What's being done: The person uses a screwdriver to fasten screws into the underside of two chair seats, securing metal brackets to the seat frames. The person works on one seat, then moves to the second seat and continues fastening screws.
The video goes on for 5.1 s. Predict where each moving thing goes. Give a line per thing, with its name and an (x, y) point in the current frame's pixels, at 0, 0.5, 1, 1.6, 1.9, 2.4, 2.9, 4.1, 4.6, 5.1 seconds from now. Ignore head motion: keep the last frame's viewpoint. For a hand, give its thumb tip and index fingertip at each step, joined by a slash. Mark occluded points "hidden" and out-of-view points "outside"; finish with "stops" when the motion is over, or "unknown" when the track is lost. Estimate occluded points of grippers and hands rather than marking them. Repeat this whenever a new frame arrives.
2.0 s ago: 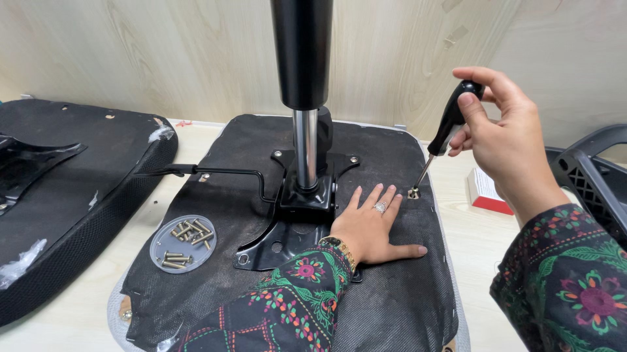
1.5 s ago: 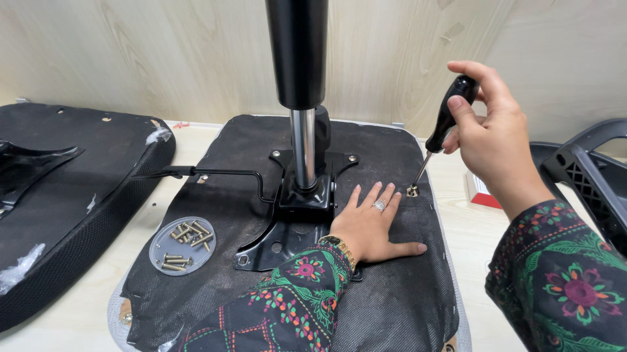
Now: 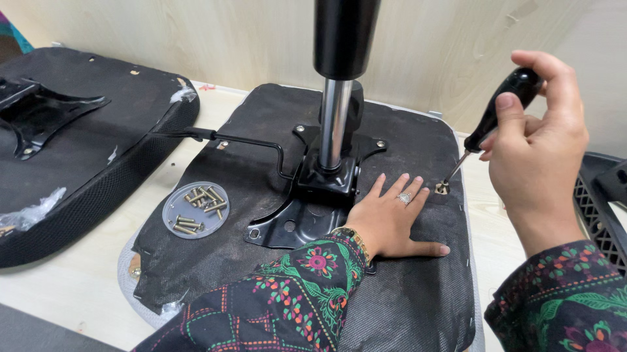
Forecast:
black-handled screwdriver: (493, 118) (506, 122) (501, 122) (495, 124) (496, 129) (508, 128) (504, 127) (501, 125) (507, 127) (509, 131)
right hand: (503, 96)/(518, 61) (525, 103)/(569, 59) (519, 102)/(555, 66) (508, 105)/(539, 69) (499, 108)/(536, 81) (520, 110)/(560, 79) (525, 108)/(554, 75) (520, 106)/(558, 60) (521, 105)/(552, 70) (523, 108)/(557, 78)

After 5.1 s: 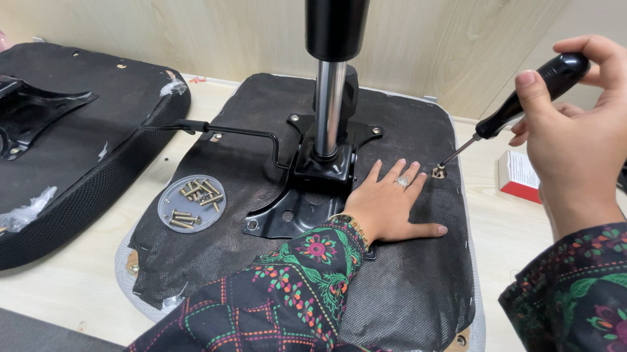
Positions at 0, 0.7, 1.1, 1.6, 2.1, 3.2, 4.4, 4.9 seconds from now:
black-handled screwdriver: (510, 109) (499, 101) (492, 101) (492, 104) (497, 105) (491, 105) (499, 101) (490, 103)
right hand: (525, 84)/(561, 52) (519, 75)/(550, 40) (509, 69)/(537, 39) (504, 69)/(536, 48) (510, 73)/(541, 52) (505, 75)/(532, 51) (528, 73)/(547, 45) (506, 76)/(529, 48)

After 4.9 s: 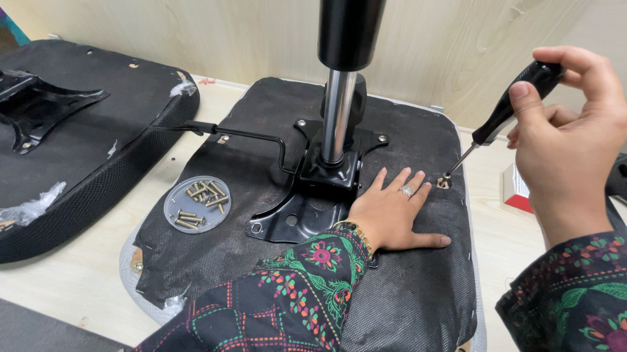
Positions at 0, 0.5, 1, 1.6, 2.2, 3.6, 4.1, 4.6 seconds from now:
black-handled screwdriver: (501, 116) (509, 121) (514, 123) (515, 118) (508, 118) (576, 134) (592, 135) (556, 131)
left hand: (447, 246)/(425, 184) (448, 246)/(425, 182) (449, 246)/(426, 183) (449, 246)/(427, 183) (448, 248)/(426, 183) (454, 182)/(449, 183) (458, 189)/(455, 177) (452, 187)/(450, 181)
right hand: (518, 91)/(542, 64) (518, 99)/(555, 71) (527, 103)/(557, 75) (539, 91)/(567, 67) (527, 94)/(562, 61) outside/(598, 152) outside (610, 102)/outside

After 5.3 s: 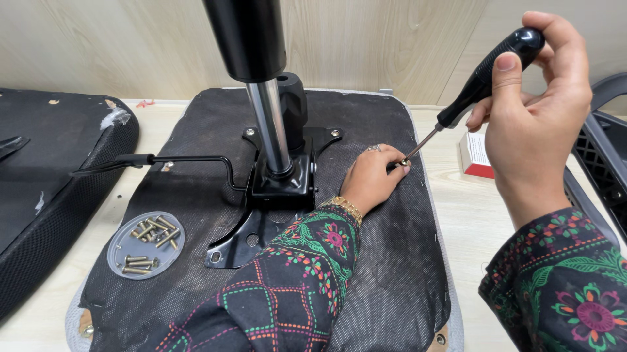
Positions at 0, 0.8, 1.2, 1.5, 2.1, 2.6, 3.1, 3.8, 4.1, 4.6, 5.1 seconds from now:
black-handled screwdriver: (471, 94) (452, 86) (428, 80) (441, 85) (440, 90) (444, 90) (441, 87) (439, 87) (440, 85) (436, 85) (445, 90)
left hand: (407, 166)/(405, 165) (401, 185)/(398, 154) (416, 194)/(393, 158) (416, 195)/(392, 157) (418, 199)/(392, 161) (417, 194)/(394, 160) (418, 198)/(393, 155) (418, 194)/(397, 151) (419, 191)/(395, 149) (414, 182)/(398, 152) (410, 179)/(398, 156)
right hand: (503, 50)/(525, 23) (453, 47)/(475, 12) (427, 47)/(443, 10) (456, 44)/(471, 11) (440, 65)/(473, 18) (448, 65)/(481, 27) (439, 56)/(471, 22) (441, 52)/(468, 17) (441, 54)/(478, 21) (445, 57)/(467, 38) (452, 67)/(480, 52)

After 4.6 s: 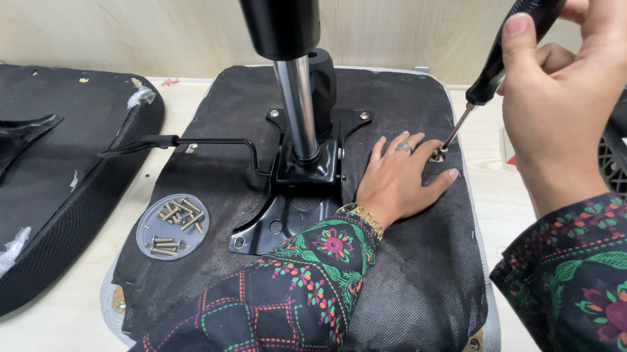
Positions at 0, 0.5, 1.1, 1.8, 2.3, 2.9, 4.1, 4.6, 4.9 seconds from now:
black-handled screwdriver: (498, 66) (507, 71) (499, 67) (501, 69) (506, 69) (512, 66) stops
left hand: (454, 175)/(437, 142) (451, 173)/(436, 147) (451, 181)/(438, 144) (446, 177)/(435, 146) (442, 179)/(430, 148) (437, 175)/(436, 159) (434, 174)/(437, 154) (435, 172)/(438, 153) (434, 173)/(437, 158)
right hand: (514, 31)/(545, 8) (521, 43)/(558, 25) (500, 31)/(549, 2) (523, 32)/(551, 6) (529, 20)/outside (545, 22)/outside (529, 28)/outside (524, 32)/outside (534, 30)/outside

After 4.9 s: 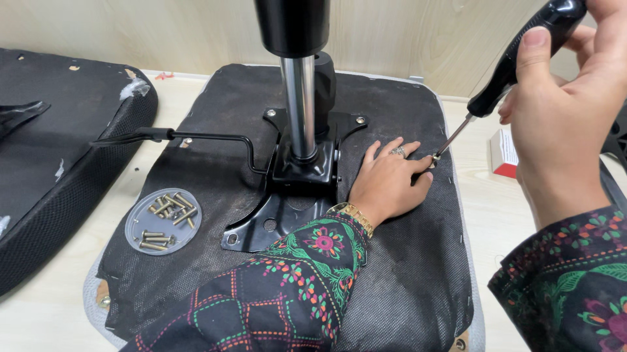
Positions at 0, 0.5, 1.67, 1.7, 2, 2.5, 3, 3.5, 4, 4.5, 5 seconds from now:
left hand: (427, 177)/(429, 163) (432, 183)/(427, 163) (432, 188)/(427, 158) (432, 188)/(427, 158) (429, 182)/(429, 161) (429, 181)/(429, 161) (432, 182)/(429, 159) (431, 182)/(432, 161) (433, 189)/(432, 158) (436, 191)/(431, 158) (441, 194)/(432, 158)
right hand: (526, 45)/(568, 9) (522, 33)/(554, 3) (513, 58)/(564, 10) (513, 59)/(563, 8) (523, 41)/(564, 12) (517, 55)/(570, 9) (519, 46)/(558, 8) (532, 46)/(578, 3) (528, 54)/(566, 19) (533, 52)/outside (527, 35)/outside

